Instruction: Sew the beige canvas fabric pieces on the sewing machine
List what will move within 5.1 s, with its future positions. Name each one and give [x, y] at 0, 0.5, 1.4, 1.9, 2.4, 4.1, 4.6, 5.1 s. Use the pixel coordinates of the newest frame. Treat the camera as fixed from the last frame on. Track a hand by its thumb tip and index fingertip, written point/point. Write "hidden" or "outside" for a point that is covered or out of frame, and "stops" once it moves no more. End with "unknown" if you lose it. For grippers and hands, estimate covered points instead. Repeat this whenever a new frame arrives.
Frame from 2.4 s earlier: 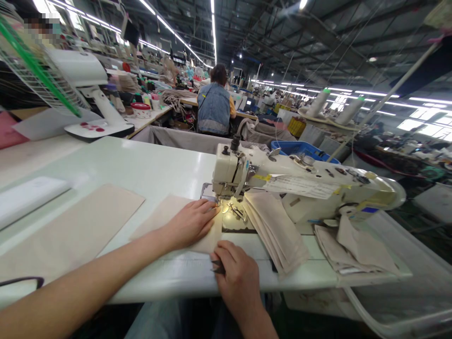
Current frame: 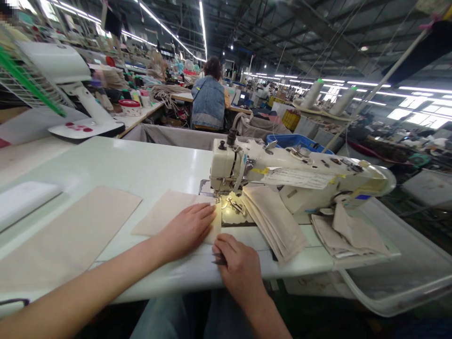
folded beige canvas piece: [179, 218] [180, 215] [179, 209] [181, 204] [183, 198] hidden [186, 187] [186, 185]
small metal thread snips: [220, 258] [220, 254] [220, 242] [220, 235] [218, 227] [223, 228] stops
left hand: [210, 225]/[218, 218] [208, 250]/[216, 243] [210, 239]/[216, 235] [210, 232]/[216, 229] [209, 225]/[216, 222] unknown
right hand: [220, 247]/[213, 248] [220, 248]/[213, 244] [222, 241]/[213, 236] [222, 234]/[214, 228] [224, 228]/[213, 220] [224, 227]/[221, 223] stops

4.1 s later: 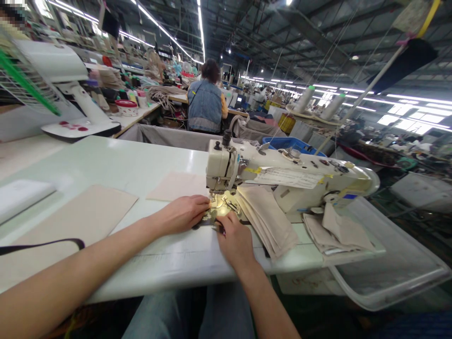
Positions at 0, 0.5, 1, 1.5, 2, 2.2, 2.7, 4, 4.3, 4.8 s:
folded beige canvas piece: hidden [182, 186] [182, 184] [182, 184] [181, 184] [181, 185] [180, 182] [161, 212] stops

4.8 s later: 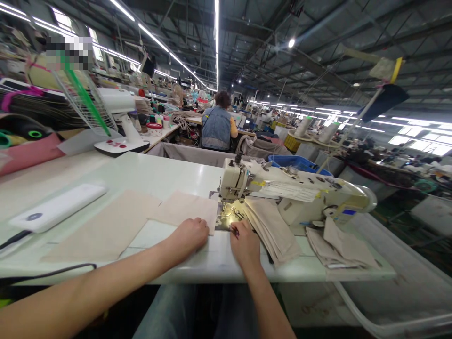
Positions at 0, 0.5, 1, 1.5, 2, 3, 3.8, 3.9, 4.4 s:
folded beige canvas piece: [184, 212] [179, 201] [198, 239] [198, 239] [195, 243] [188, 224] [187, 233] stops
small metal thread snips: [234, 230] [233, 231] [245, 227] [233, 243] [228, 253] [222, 245] [241, 217] [239, 217] [227, 220]
left hand: [198, 233]/[201, 237] [176, 183]/[173, 186] [185, 221]/[195, 218] [191, 236]/[195, 225] [202, 236]/[208, 223] [218, 232]/[222, 222] [217, 242]/[222, 227] stops
right hand: [235, 232]/[230, 229] [233, 232]/[229, 230] [243, 224]/[238, 221] [227, 240]/[222, 236] [229, 252]/[220, 244] [223, 242]/[217, 238] [248, 219]/[244, 214] [244, 224]/[239, 215] [231, 218]/[227, 219]

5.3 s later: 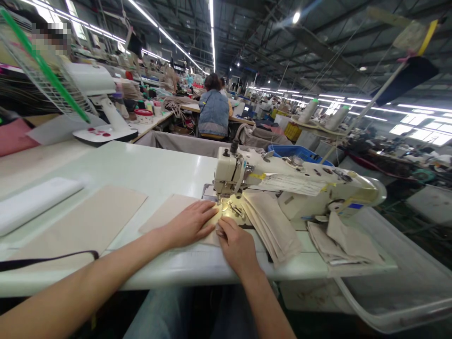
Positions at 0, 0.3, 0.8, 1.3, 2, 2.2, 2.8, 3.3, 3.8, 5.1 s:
folded beige canvas piece: [181, 219] [181, 219] [182, 220] [181, 220] [183, 216] [184, 215] [184, 213] [185, 208] [187, 203] [188, 194]
small metal thread snips: [221, 235] [221, 237] [222, 236] [221, 236] [221, 243] [221, 249] [222, 242] [221, 234] [220, 227] [221, 223]
left hand: [214, 226]/[218, 213] [215, 226]/[219, 214] [215, 226]/[220, 214] [216, 226]/[219, 215] [213, 231]/[218, 225] [208, 246]/[215, 243] [210, 247]/[217, 242] [209, 239]/[216, 234] [210, 232]/[217, 229] [211, 221]/[216, 221]
right hand: [221, 234]/[215, 226] [221, 235]/[216, 228] [222, 235]/[216, 228] [221, 235]/[215, 228] [223, 240]/[215, 236] [223, 245]/[214, 240] [223, 241]/[215, 237] [222, 235]/[215, 231] [222, 227]/[215, 223] [222, 223]/[216, 216]

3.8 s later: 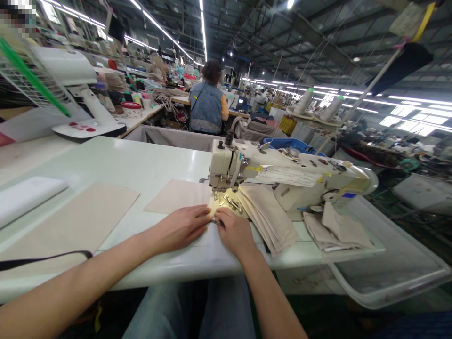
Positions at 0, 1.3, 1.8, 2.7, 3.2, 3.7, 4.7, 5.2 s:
folded beige canvas piece: [181, 199] [182, 190] [183, 189] [184, 183] [183, 183] [179, 193] [171, 215] [168, 225]
small metal thread snips: [217, 221] [217, 218] [216, 218] [218, 219] [218, 219] [218, 220] [236, 214] [239, 226]
left hand: [206, 227]/[213, 224] [207, 216]/[212, 216] [207, 214]/[213, 213] [208, 205]/[214, 203] [208, 204]/[214, 201] unknown
right hand: [218, 222]/[211, 218] [218, 217]/[212, 211] [220, 220]/[213, 212] [221, 221]/[213, 212] [221, 222]/[214, 212] [221, 222]/[213, 213] [234, 211]/[228, 214] [232, 219]/[228, 226]

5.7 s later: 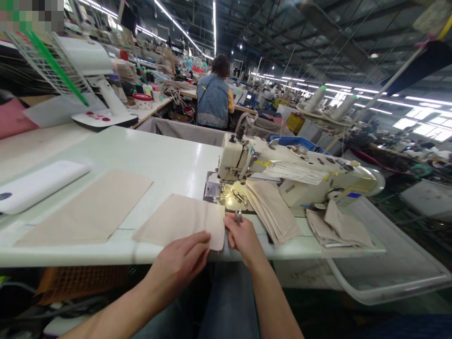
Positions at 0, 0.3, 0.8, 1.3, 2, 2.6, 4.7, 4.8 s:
folded beige canvas piece: [183, 223] [184, 230] [191, 243] [192, 248] [196, 245] [194, 246] hidden [268, 214]
flat beige canvas piece: [93, 207] [93, 207] [93, 207] [93, 207] [93, 207] [93, 207] [118, 209] [133, 214]
small metal thread snips: [238, 218] [237, 221] [245, 224] [247, 228] [249, 229] [247, 230] hidden [275, 234]
left hand: [205, 249]/[209, 248] [201, 218]/[208, 206] [205, 204]/[204, 213] [206, 206]/[204, 213] [207, 205]/[203, 212] [207, 204]/[202, 213] [117, 253]/[133, 241] [141, 253]/[155, 240]
right hand: [222, 216]/[220, 220] [221, 223]/[219, 216] [226, 228]/[222, 221] [228, 231]/[224, 223] [231, 232]/[225, 226] [230, 235]/[225, 228] unknown

